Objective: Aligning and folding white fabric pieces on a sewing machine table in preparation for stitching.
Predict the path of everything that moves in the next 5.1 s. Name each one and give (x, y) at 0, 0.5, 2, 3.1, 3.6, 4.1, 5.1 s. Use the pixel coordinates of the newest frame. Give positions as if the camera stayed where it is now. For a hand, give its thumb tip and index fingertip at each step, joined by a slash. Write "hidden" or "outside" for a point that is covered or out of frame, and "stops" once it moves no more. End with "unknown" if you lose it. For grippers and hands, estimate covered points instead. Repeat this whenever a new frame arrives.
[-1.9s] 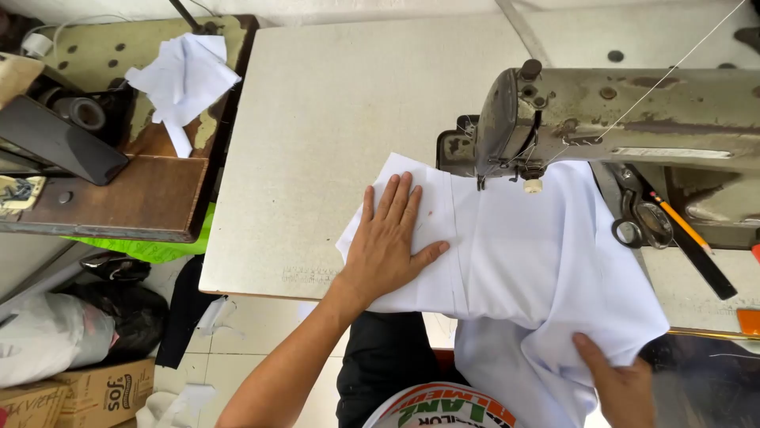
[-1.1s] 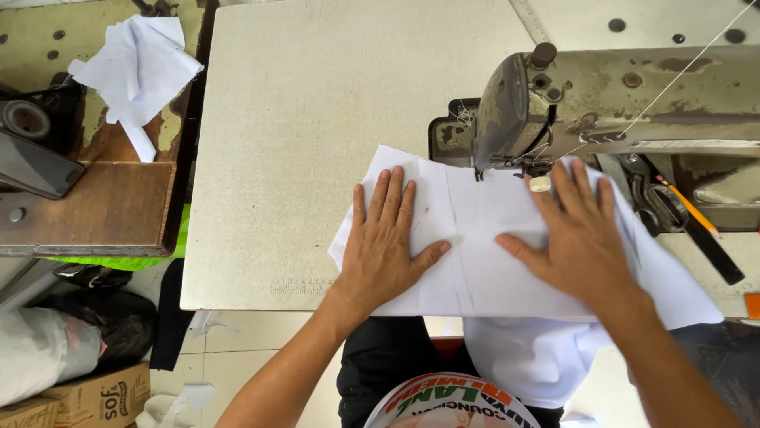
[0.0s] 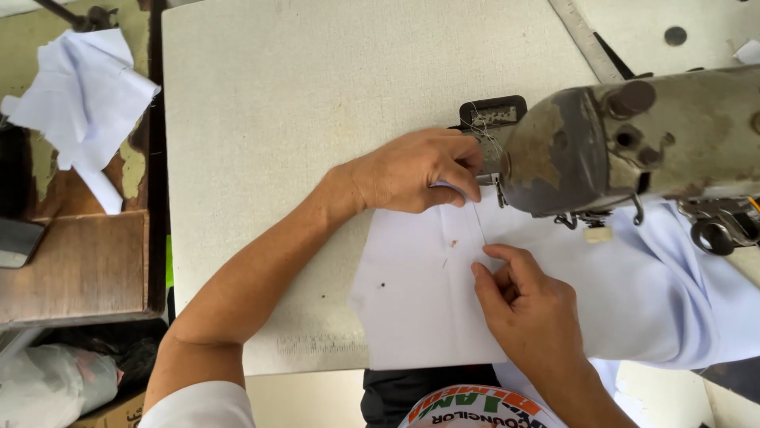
large white pinned shirt fabric: (534, 267) (523, 271) (522, 274) (547, 277) (550, 283) (551, 284) (533, 286)
left hand: (464, 204)/(475, 204) (464, 203)/(459, 208) (467, 208)/(453, 193) (476, 220)/(466, 215) (472, 214)/(470, 215) (471, 213)/(472, 213) (412, 205)/(403, 203)
right hand: (481, 272)/(488, 254) (472, 266)/(487, 248) (471, 261)/(507, 280) (476, 288)/(483, 245) (474, 287)/(482, 237) (474, 287)/(481, 235) (474, 286)/(474, 236)

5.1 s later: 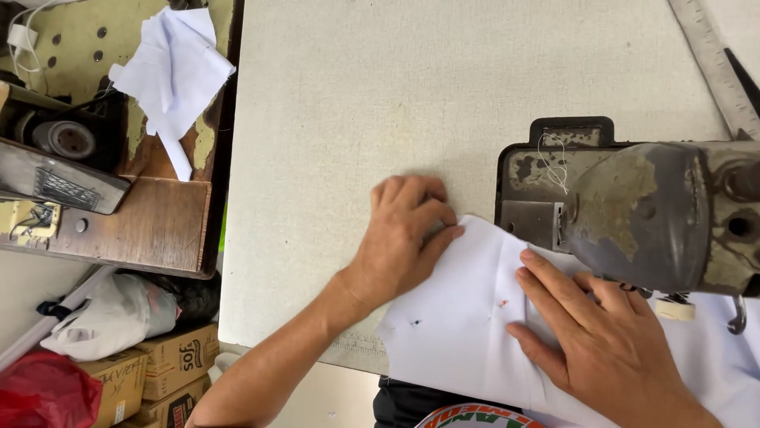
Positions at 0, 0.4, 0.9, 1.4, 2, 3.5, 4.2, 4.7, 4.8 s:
large white pinned shirt fabric: (582, 345) (577, 338) (582, 338) (606, 342) (635, 351) (626, 338) (647, 361) (643, 376) (640, 370)
left hand: (459, 227)/(450, 224) (456, 232)/(454, 185) (456, 229)/(454, 190) (522, 316)/(534, 275) (559, 330)/(569, 271) (561, 326)/(570, 267) (562, 326)/(570, 268) (560, 329)/(586, 317) (558, 337)/(582, 340)
right hand: (513, 326)/(523, 272) (513, 325)/(522, 268) (513, 323)/(525, 268) (519, 322)/(536, 272) (590, 291)/(590, 261) (619, 234)/(641, 232) outside (591, 427)/(597, 402) (567, 411)/(579, 391)

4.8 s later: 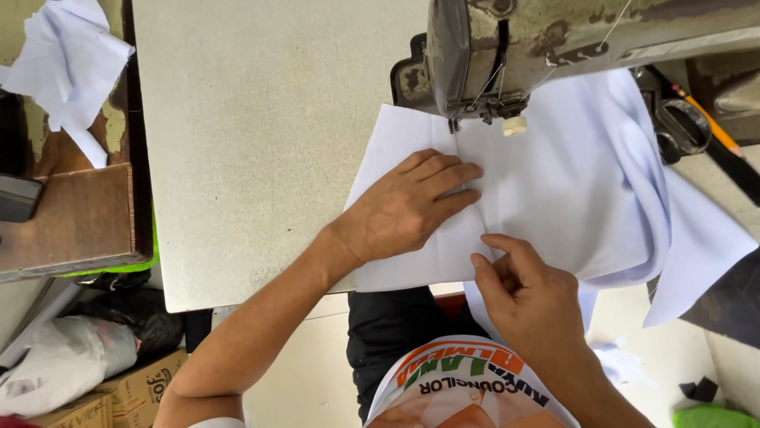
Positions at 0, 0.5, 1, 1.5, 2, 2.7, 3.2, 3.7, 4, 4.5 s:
large white pinned shirt fabric: (520, 204) (518, 204) (518, 203) (519, 200) (517, 192) (519, 190) (516, 185) (512, 174) stops
left hand: (455, 197)/(473, 193) (467, 201)/(464, 208) (464, 201)/(461, 205) (480, 212)/(488, 174) (498, 300)/(506, 248) (460, 223)/(462, 190) (463, 230)/(463, 186) (457, 205)/(459, 161) (454, 196)/(449, 144) (449, 175)/(444, 125)
right hand: (479, 263)/(485, 243) (469, 252)/(483, 239) (479, 246)/(483, 259) (470, 248)/(500, 279) (507, 203)/(478, 179) (499, 248)/(472, 228) (495, 243)/(470, 220) (487, 218)/(465, 197) (480, 207)/(463, 187) (476, 192)/(459, 167)

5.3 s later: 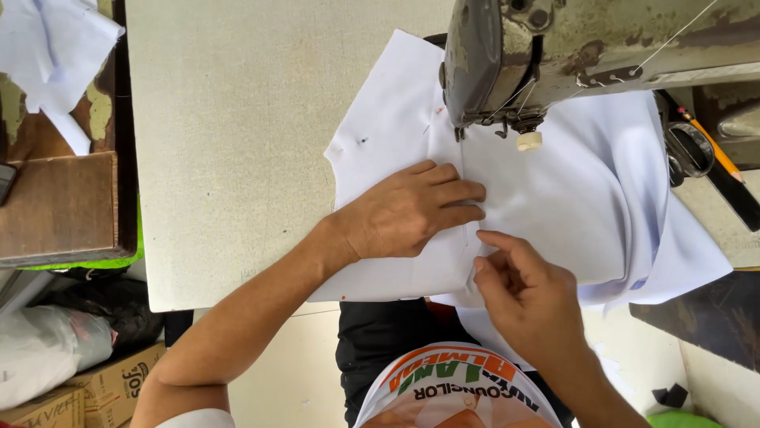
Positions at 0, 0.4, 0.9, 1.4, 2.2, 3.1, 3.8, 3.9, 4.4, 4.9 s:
large white pinned shirt fabric: (511, 193) (511, 194) (510, 213) (544, 223) (521, 205) (522, 206) (524, 206) (525, 206) (527, 202) (521, 195)
left hand: (454, 214)/(480, 213) (462, 218)/(480, 200) (452, 270)/(448, 208) (456, 273)/(451, 204) (457, 214)/(478, 206) (473, 222)/(467, 215) (472, 213)/(474, 211) (476, 213)/(479, 207) (476, 252)/(477, 202) (474, 279)/(479, 250)
right hand: (482, 266)/(480, 239) (517, 272)/(523, 249) (573, 291)/(585, 268) unknown

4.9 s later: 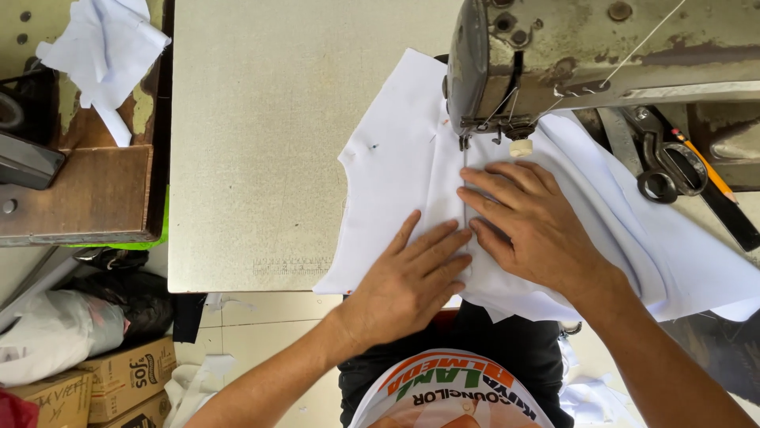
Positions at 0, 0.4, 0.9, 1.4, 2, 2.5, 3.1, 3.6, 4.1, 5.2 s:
large white pinned shirt fabric: (513, 202) (515, 202) (512, 199) (511, 186) (513, 190) (514, 190) (505, 186) (503, 188) stops
left hand: (465, 278)/(472, 252) (456, 195)/(464, 173) (459, 232)/(467, 191) (455, 215)/(465, 176) (451, 208)/(462, 168) (479, 219)/(452, 214) (455, 218)/(454, 217) (467, 231)/(458, 229) (458, 222)/(453, 232) (455, 224)/(444, 221)
right hand: (472, 218)/(458, 193) (473, 232)/(460, 208) (487, 240)/(469, 222) (486, 225)/(465, 205) (484, 210)/(464, 189) (480, 200)/(469, 191) (460, 187)/(461, 189) (468, 203)/(471, 206) (461, 207)/(469, 206) (458, 209)/(458, 208)

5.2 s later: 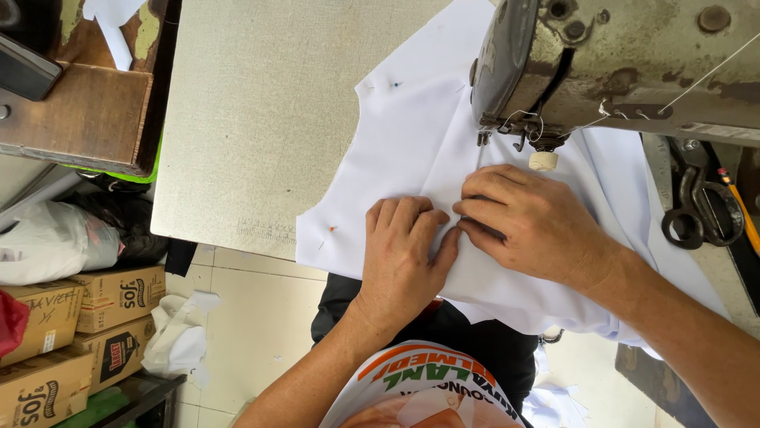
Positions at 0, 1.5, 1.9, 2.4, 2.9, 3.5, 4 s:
large white pinned shirt fabric: (511, 196) (507, 200) (507, 204) (512, 200) (500, 197) (469, 191) (478, 190)
left hand: (454, 227)/(444, 222) (438, 227)/(438, 223) (449, 244)/(448, 226) (436, 247)/(456, 222) (411, 234)/(433, 184) (355, 146)/(381, 91) (356, 160)/(381, 96)
right hand: (462, 212)/(461, 211) (453, 208)/(462, 214) (452, 237)/(459, 220) (462, 270)/(465, 239) (454, 271)/(456, 222) (452, 272)/(448, 220) (447, 269)/(446, 217)

